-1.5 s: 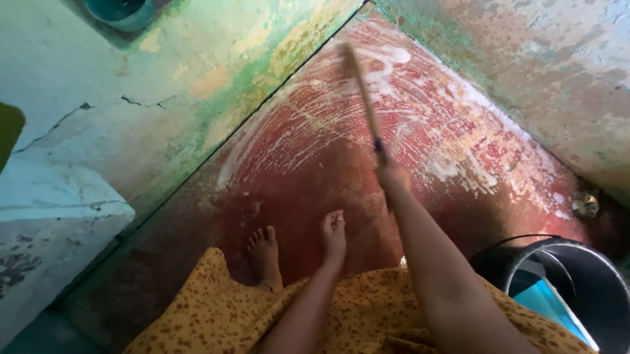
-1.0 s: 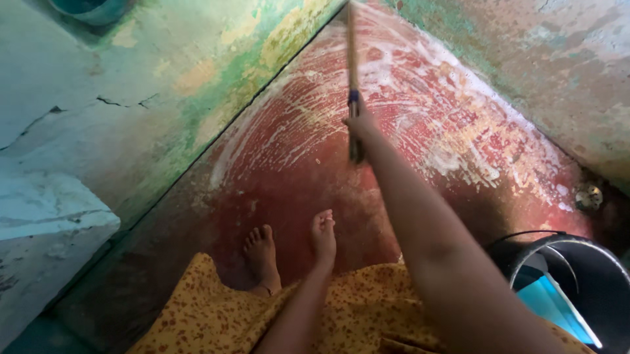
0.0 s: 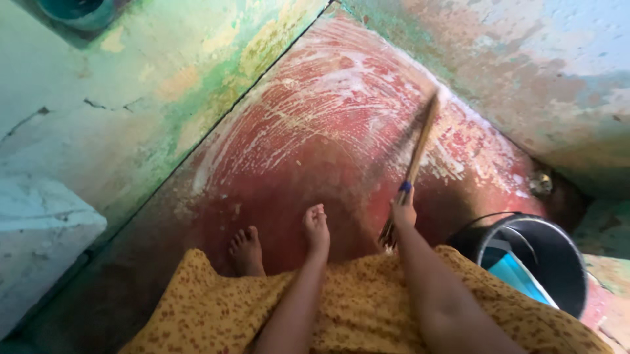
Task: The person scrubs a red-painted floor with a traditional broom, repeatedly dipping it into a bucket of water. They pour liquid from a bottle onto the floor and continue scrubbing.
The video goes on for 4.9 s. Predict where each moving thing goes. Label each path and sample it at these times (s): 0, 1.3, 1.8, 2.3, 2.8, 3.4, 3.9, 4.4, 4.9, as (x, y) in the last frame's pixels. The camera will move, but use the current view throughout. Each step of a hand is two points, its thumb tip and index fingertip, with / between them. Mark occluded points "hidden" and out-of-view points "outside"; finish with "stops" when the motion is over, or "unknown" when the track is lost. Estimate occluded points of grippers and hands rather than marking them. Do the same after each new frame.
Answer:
stick broom with blue band: (412, 171) (428, 218) (420, 240) (366, 187) (418, 182) (436, 193) (441, 199) (443, 202) (433, 188)
left hand: (320, 209)/(322, 206) (375, 248)/(374, 238) (386, 246)/(385, 236) (404, 228)/(404, 218) (438, 220)/(440, 208) (435, 201)/(436, 189) (430, 197)/(430, 185) (426, 197)/(427, 186) (422, 195)/(422, 183)
right hand: (390, 198)/(411, 184) (402, 252)/(416, 233) (399, 274)/(416, 245) (379, 250)/(397, 218) (397, 206)/(421, 191) (411, 221)/(444, 198) (413, 225)/(447, 207) (414, 223)/(448, 208) (392, 201)/(429, 197)

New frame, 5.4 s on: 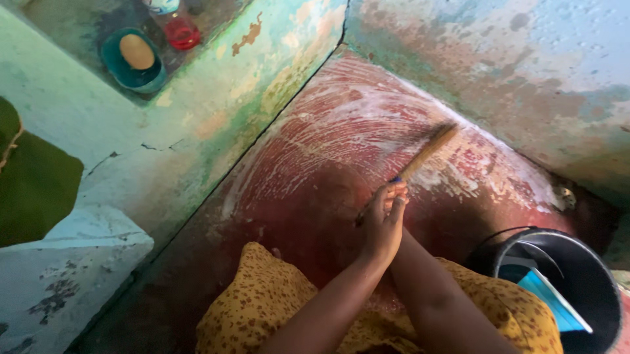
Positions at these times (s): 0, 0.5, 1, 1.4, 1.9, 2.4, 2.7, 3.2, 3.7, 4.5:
stick broom with blue band: (406, 173) (350, 136) (337, 121) (353, 116) (346, 116) (332, 160) (371, 170) (349, 183) (360, 245) (443, 229)
left hand: (401, 195)/(402, 184) (353, 180)/(359, 168) (341, 185)/(346, 171) (345, 187)/(348, 173) (348, 187)/(351, 174) (362, 189)/(366, 176) (381, 194)/(383, 180) (382, 197)/(382, 184) (363, 212)/(362, 201) (371, 206)/(370, 198)
right hand: (356, 212)/(370, 182) (336, 173)/(348, 150) (343, 158)/(351, 134) (355, 153)/(361, 138) (350, 149)/(356, 123) (375, 191)/(372, 178) (401, 227)/(397, 208) (386, 255)/(390, 227) (395, 279)/(385, 262) (438, 267)/(449, 238)

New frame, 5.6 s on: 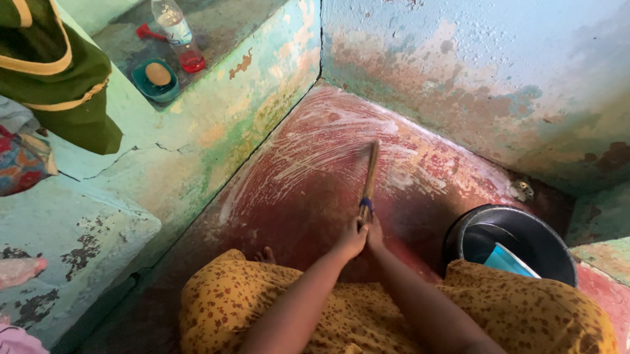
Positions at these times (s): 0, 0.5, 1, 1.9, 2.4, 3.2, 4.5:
stick broom with blue band: (368, 194) (347, 200) (372, 199) (338, 190) (344, 187) (346, 181) (345, 160)
left hand: (365, 224)/(358, 216) (355, 224)/(345, 232) (358, 213)/(347, 216) (351, 217)/(342, 216) (348, 215)/(342, 215) (356, 198)/(352, 197) (359, 189)/(348, 190)
right hand: (358, 216)/(359, 209) (344, 217)/(346, 210) (367, 223)/(377, 212) (337, 214)/(346, 206) (339, 216)/(345, 206) (352, 201)/(350, 202) (341, 188)/(350, 172)

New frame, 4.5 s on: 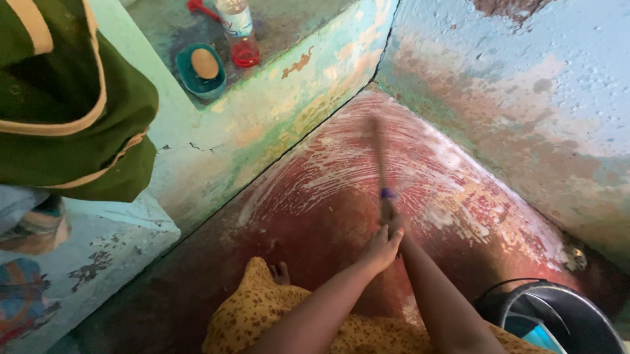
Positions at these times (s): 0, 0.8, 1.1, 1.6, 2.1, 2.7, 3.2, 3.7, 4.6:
stick broom with blue band: (384, 185) (366, 229) (418, 244) (421, 226) (390, 211) (429, 235) (425, 232) (441, 239) (362, 250)
left hand: (401, 229)/(384, 223) (400, 231)/(381, 224) (395, 233)/(377, 226) (388, 241)/(371, 233) (395, 241)/(380, 232) (390, 233)/(373, 224) (391, 236)/(374, 224) (415, 257)/(402, 243) (343, 283)/(339, 256)
right hand: (374, 215)/(386, 199) (397, 293)/(395, 264) (413, 294)/(422, 264) (407, 266)/(423, 244) (404, 246)/(406, 234) (424, 281)/(434, 252) (425, 275)/(434, 241) (437, 271)/(447, 246) (519, 288)/(514, 274)

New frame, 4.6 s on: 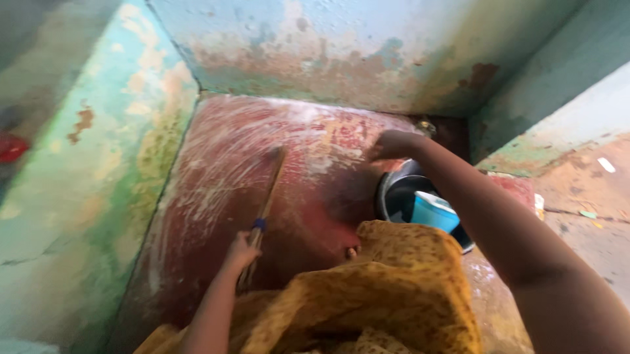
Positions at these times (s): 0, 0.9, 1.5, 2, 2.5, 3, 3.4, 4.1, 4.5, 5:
stick broom with blue band: (262, 214) (263, 218) (186, 191) (145, 213) (152, 217) (160, 216) (163, 214) (173, 213) (175, 211) (173, 201)
blue plastic mug with white rim: (433, 212) (409, 188) (315, 154) (213, 273) (206, 238) (225, 246) (219, 241) (241, 191) (202, 230) (230, 164)
left hand: (261, 250)/(247, 232) (261, 256)/(249, 248) (197, 225)/(191, 228) (162, 246)/(155, 253) (168, 245)/(163, 249) (172, 245)/(171, 250) (177, 243)/(176, 246) (182, 241)/(174, 244) (183, 240)/(177, 245) (183, 234)/(174, 238)
right hand: (362, 163)/(361, 154) (415, 198)/(414, 202) (341, 163)/(329, 161) (206, 253)/(201, 254) (198, 231)/(196, 225) (216, 244)/(213, 239) (204, 228)/(203, 224) (229, 199)/(229, 193) (201, 218)/(201, 215) (237, 156)/(240, 161)

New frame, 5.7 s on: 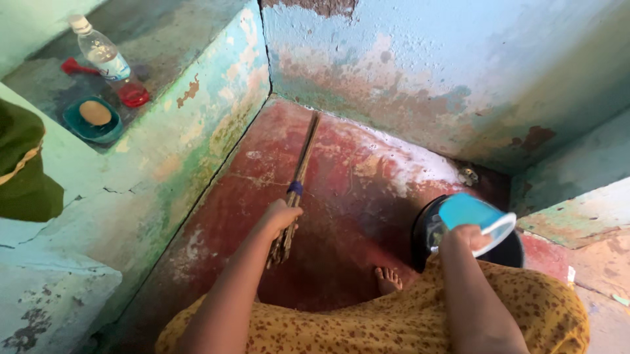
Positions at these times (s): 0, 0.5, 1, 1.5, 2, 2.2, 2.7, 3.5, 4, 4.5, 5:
stick broom with blue band: (296, 186) (307, 188) (280, 187) (366, 196) (339, 189) (381, 207) (361, 211) (324, 199) (351, 201) (336, 191) (354, 210)
blue plastic mug with white rim: (474, 220) (457, 246) stops
left hand: (300, 210)/(294, 216) (320, 219)/(297, 203) (291, 207)/(265, 195) (284, 206)/(260, 191) (286, 203)/(263, 188) (284, 205)/(261, 189) stops
right hand: (482, 230)/(483, 231) (321, 206)/(311, 214) (281, 212)/(290, 186) (346, 208)/(358, 193) (335, 207)/(335, 198) (358, 214)/(367, 207) (342, 228)/(350, 213) (328, 217)/(330, 216) (347, 222)/(344, 210) (336, 212)/(334, 202) (337, 228)/(346, 214)

